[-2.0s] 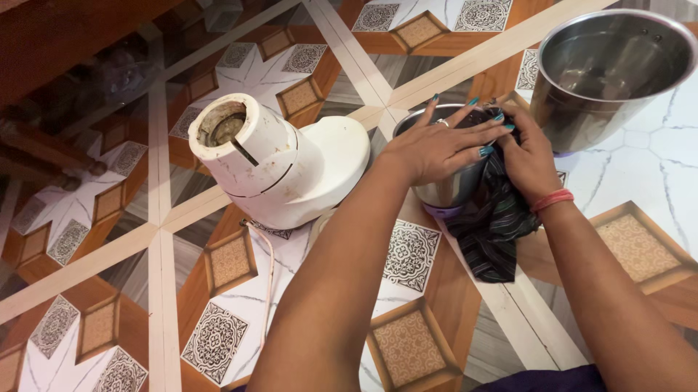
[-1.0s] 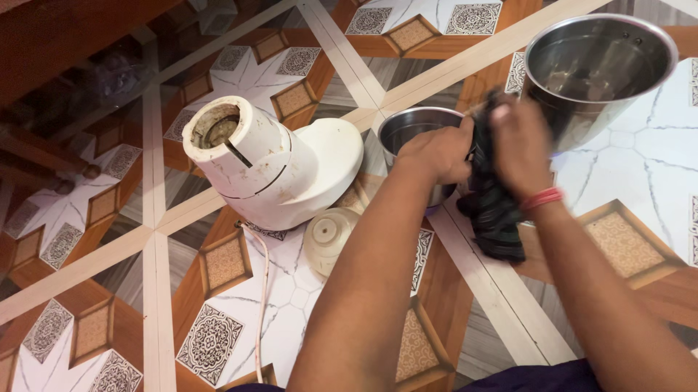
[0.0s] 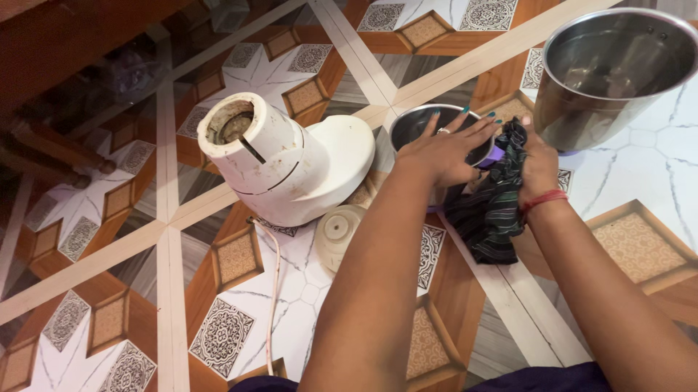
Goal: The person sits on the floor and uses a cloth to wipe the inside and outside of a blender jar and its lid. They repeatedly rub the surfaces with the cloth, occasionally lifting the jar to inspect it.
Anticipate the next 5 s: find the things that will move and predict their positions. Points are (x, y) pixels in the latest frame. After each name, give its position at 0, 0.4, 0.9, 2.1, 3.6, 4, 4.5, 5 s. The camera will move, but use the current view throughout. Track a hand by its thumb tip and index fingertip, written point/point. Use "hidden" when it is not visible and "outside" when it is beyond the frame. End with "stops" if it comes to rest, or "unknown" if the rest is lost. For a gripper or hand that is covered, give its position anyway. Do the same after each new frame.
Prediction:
dark striped cloth: (491, 201) (478, 211) (479, 214) (481, 213) (481, 208) (482, 213) (471, 209) (481, 211)
left hand: (484, 179)/(501, 123) (470, 182)/(482, 117) (471, 175)/(485, 114) (471, 173)/(488, 115) (469, 176)/(489, 115) (468, 172)/(485, 112) (467, 170)/(478, 108) (472, 164)/(479, 106)
right hand: (529, 118)/(513, 130) (495, 132)/(503, 124) (515, 158)/(495, 158) (508, 145)/(491, 150) (510, 138)/(493, 140) (510, 140)/(493, 147) (488, 124)/(492, 121) (513, 153)/(495, 157)

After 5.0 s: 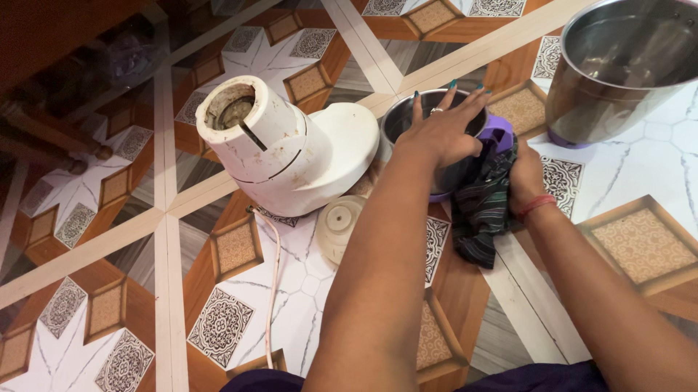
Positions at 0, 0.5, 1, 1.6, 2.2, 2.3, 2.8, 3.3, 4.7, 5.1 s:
dark striped cloth: (483, 201) (479, 198) (486, 195) (477, 201) (480, 200) (482, 200) (499, 176) (501, 179) (489, 180) (478, 183)
left hand: (478, 153)/(486, 92) (475, 159)/(486, 96) (471, 171)/(501, 104) (471, 172)/(494, 105) (464, 184)/(483, 115) (473, 184)/(482, 116) (439, 144)/(429, 93) (435, 141)/(420, 94) (432, 144)/(423, 95) (429, 142)/(424, 95)
right hand: (517, 142)/(499, 146) (499, 111)/(503, 109) (505, 112)/(498, 123) (506, 120)/(507, 129) (499, 122)/(495, 140) (499, 122)/(492, 137) (516, 88)/(524, 95) (426, 101)/(435, 97) (459, 77)/(487, 106) (458, 86)/(477, 106)

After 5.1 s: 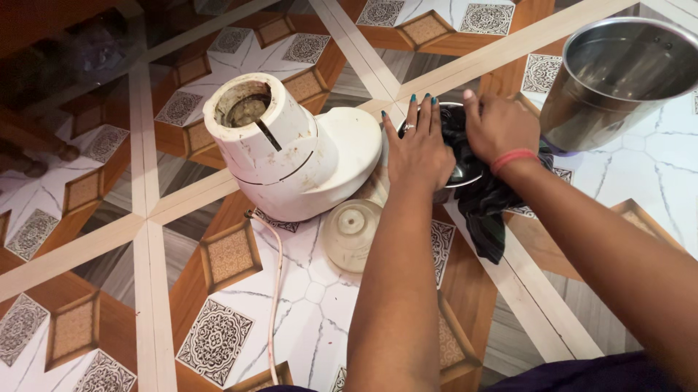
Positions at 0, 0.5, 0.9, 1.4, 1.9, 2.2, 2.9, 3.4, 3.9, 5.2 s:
dark striped cloth: (482, 187) (475, 196) (488, 189) (518, 188) (523, 172) (500, 188) (489, 175) (492, 185) (475, 189) (476, 202)
right hand: (468, 94)/(480, 114) (468, 124)/(488, 115) (488, 103)/(498, 134) (475, 107)/(490, 122) (475, 112)/(486, 114) (465, 114)/(489, 116) (461, 164)/(469, 154) (464, 126)/(486, 151) (456, 158)/(467, 159) (454, 146)/(464, 155)

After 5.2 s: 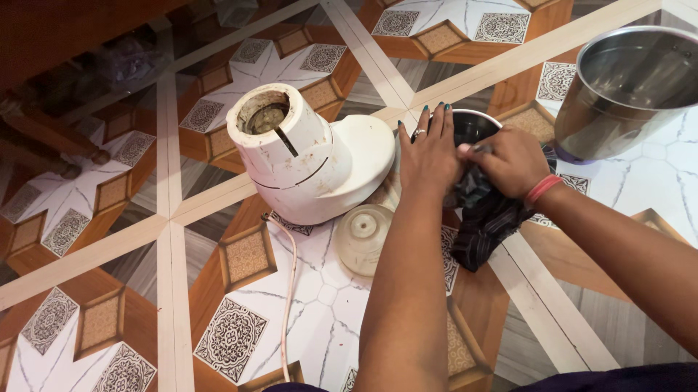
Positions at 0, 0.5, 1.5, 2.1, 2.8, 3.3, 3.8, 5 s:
dark striped cloth: (487, 207) (482, 215) (503, 181) (504, 181) (505, 178) (508, 179) (509, 176) (500, 161)
right hand: (465, 151)/(476, 160) (464, 160)/(479, 162) (458, 112)/(470, 112) (465, 123)/(475, 111) (473, 113)/(481, 106) (466, 119)/(470, 104) (495, 88)/(508, 96) (493, 122)/(507, 111)

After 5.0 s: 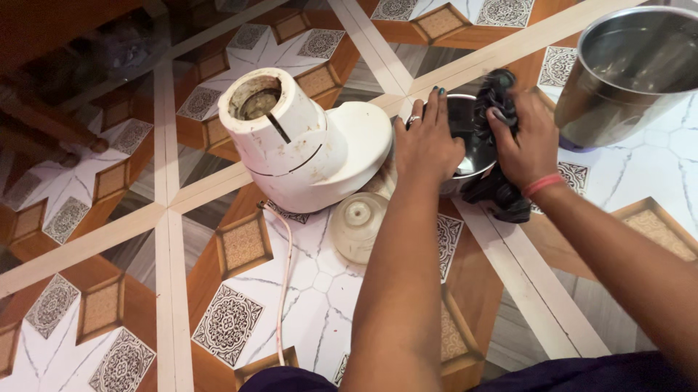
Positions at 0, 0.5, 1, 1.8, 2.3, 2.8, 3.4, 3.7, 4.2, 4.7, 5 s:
small steel blender jar with purple handle: (454, 143) (455, 147) (439, 150) (443, 153) (441, 155) (449, 143) (456, 196) (441, 195) (416, 185) (432, 215) (430, 211)
dark striped cloth: (497, 152) (538, 159) (504, 180) (495, 211) (491, 215) (486, 208) (584, 179) (540, 209) (530, 227) (538, 227) (520, 229)
left hand: (457, 140)/(439, 90) (451, 143)/(435, 95) (481, 137)/(482, 112) (496, 148)/(486, 109) (495, 153)/(480, 108) (475, 153)/(458, 146) (441, 143)/(429, 156) (422, 145)/(411, 162) (385, 140)/(380, 164) (401, 185)/(409, 186) (399, 184)/(403, 189)
right hand: (490, 111)/(505, 100) (575, 101)/(579, 94) (511, 119)/(509, 107) (509, 142)/(497, 150) (494, 176)/(515, 159) (490, 159)/(508, 146) (565, 127)/(579, 103) (533, 138)/(536, 137) (510, 177)/(496, 164) (498, 175)/(489, 162) (489, 177)/(485, 158)

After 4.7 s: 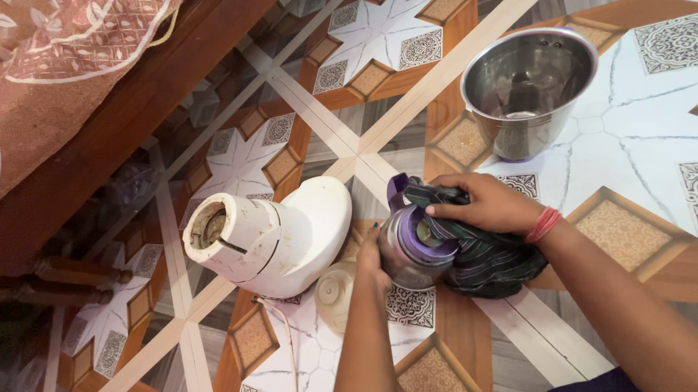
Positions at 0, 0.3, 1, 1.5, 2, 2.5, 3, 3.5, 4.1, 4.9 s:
small steel blender jar with purple handle: (414, 246) (412, 242) (404, 239) (420, 249) (426, 249) stops
dark striped cloth: (485, 250) (472, 255) (446, 251) (441, 222) (438, 237) (442, 237) (425, 222) (434, 219) stops
left hand: (375, 227)/(386, 224) (373, 226)/(381, 228) (372, 212)/(394, 208) (364, 195)/(384, 197) (378, 190)/(388, 188) (370, 188)/(393, 186) (374, 187)/(395, 188) (375, 187)/(401, 198) stops
right hand: (430, 213)/(425, 198) (425, 215)/(419, 195) (429, 186)/(436, 165) (410, 236)/(399, 226) (407, 224)/(390, 205) (413, 221)/(404, 211) (409, 209)/(403, 196) (416, 207)/(405, 186) (409, 202)/(399, 182) (422, 201)/(407, 181)

